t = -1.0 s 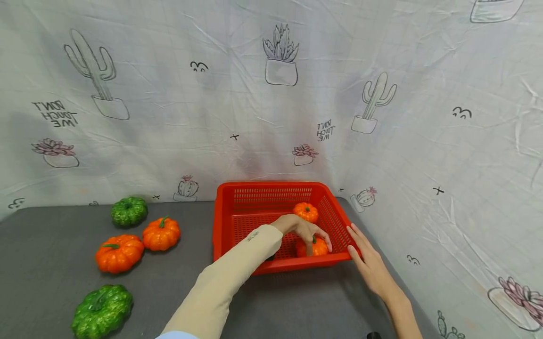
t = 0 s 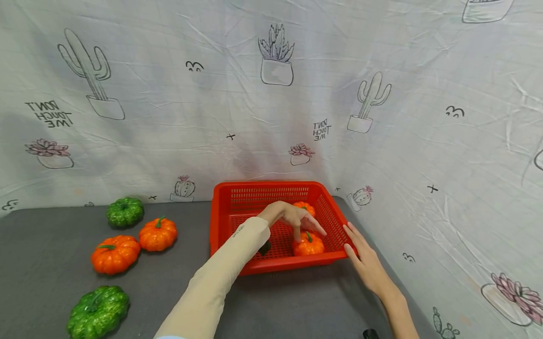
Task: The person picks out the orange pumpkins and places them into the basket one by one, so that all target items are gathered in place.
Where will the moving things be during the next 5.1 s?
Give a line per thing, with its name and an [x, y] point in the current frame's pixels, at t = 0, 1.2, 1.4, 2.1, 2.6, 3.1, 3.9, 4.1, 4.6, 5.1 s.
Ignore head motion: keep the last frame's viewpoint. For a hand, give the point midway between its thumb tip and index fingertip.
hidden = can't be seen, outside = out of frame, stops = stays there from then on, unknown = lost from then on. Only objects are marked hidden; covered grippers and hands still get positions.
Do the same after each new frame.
left hand: [312, 241] [304, 198] [279, 187] [179, 217] [145, 222] [130, 229] [121, 232] [116, 228] [113, 236] [108, 245]

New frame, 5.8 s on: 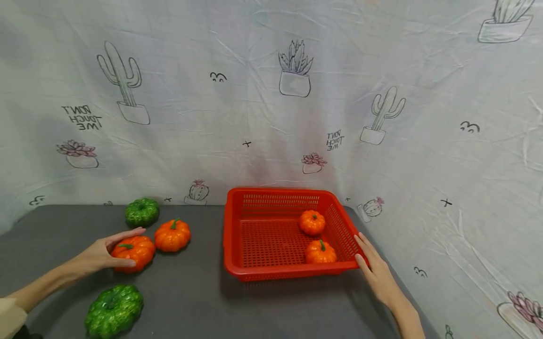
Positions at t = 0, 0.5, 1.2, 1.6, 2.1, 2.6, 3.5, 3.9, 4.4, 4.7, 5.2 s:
orange pumpkin: [133, 253] [136, 253] [133, 246] [129, 236] [138, 225] [162, 225] [225, 211] [244, 203] [263, 196] [276, 188] [288, 186]
left hand: [135, 246] [141, 242] [140, 241] [135, 231] [145, 218] [169, 216] [234, 204] [252, 198] [271, 192] [284, 185] [295, 182]

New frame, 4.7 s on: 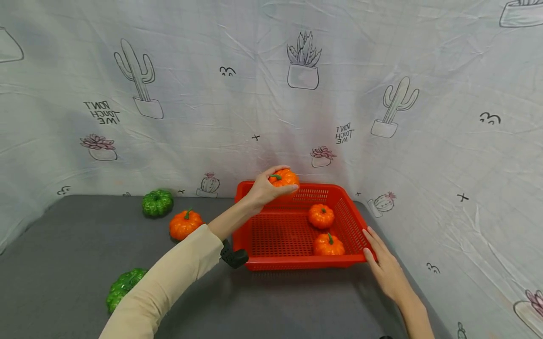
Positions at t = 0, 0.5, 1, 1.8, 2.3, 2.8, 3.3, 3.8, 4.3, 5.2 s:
orange pumpkin: [283, 182] [296, 180] [298, 185] [296, 199] [296, 212] [295, 216] stops
left hand: [291, 178] [303, 175] [305, 184] [303, 198] [303, 210] [302, 215] [302, 217] [299, 216] [296, 215] [294, 212]

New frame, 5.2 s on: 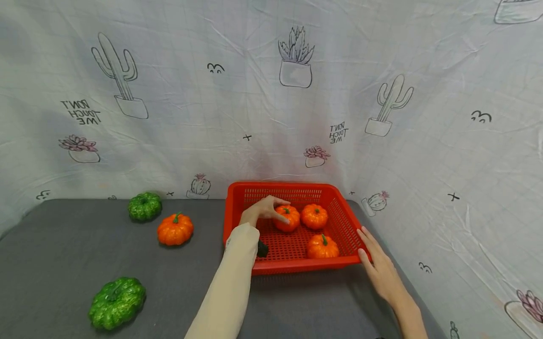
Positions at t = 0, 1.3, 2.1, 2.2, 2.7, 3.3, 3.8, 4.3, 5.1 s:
orange pumpkin: [176, 230] [176, 230] [176, 230] [176, 230] [176, 230] [176, 230] [176, 230] [176, 230] [186, 248]
left hand: [288, 214] [288, 209] [267, 194] [259, 195] [213, 214] [178, 226] [168, 218] [172, 217] [194, 241]

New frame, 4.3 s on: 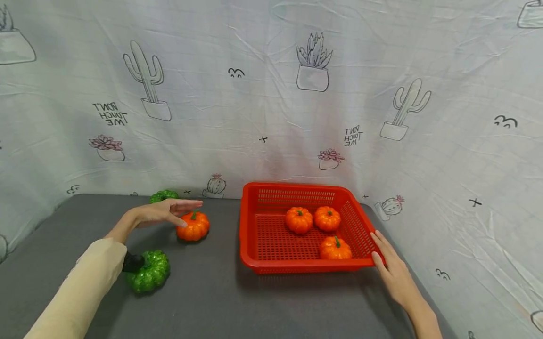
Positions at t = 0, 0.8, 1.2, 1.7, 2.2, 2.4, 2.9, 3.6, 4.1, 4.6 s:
orange pumpkin: [193, 227] [207, 244] [206, 248] [204, 252] [208, 257] stops
left hand: [191, 215] [212, 238] [207, 245] [204, 247] [208, 250] [210, 246] [204, 241] [215, 243] [219, 252] [218, 258]

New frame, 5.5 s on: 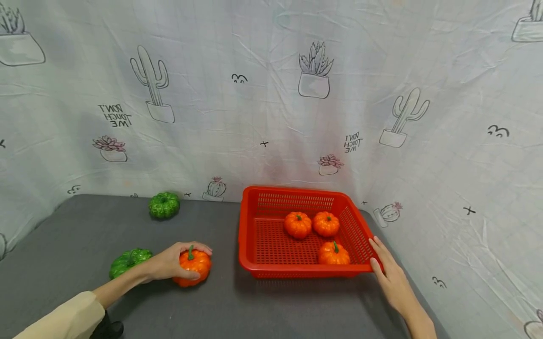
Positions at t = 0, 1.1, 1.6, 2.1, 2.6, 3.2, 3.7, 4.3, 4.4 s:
orange pumpkin: [192, 267] [191, 256] [206, 236] [243, 226] [281, 216] [305, 219] [311, 236] [302, 249] [303, 248]
left hand: [201, 267] [200, 255] [215, 233] [255, 225] [290, 220] [312, 225] [317, 243] [306, 259] [307, 259]

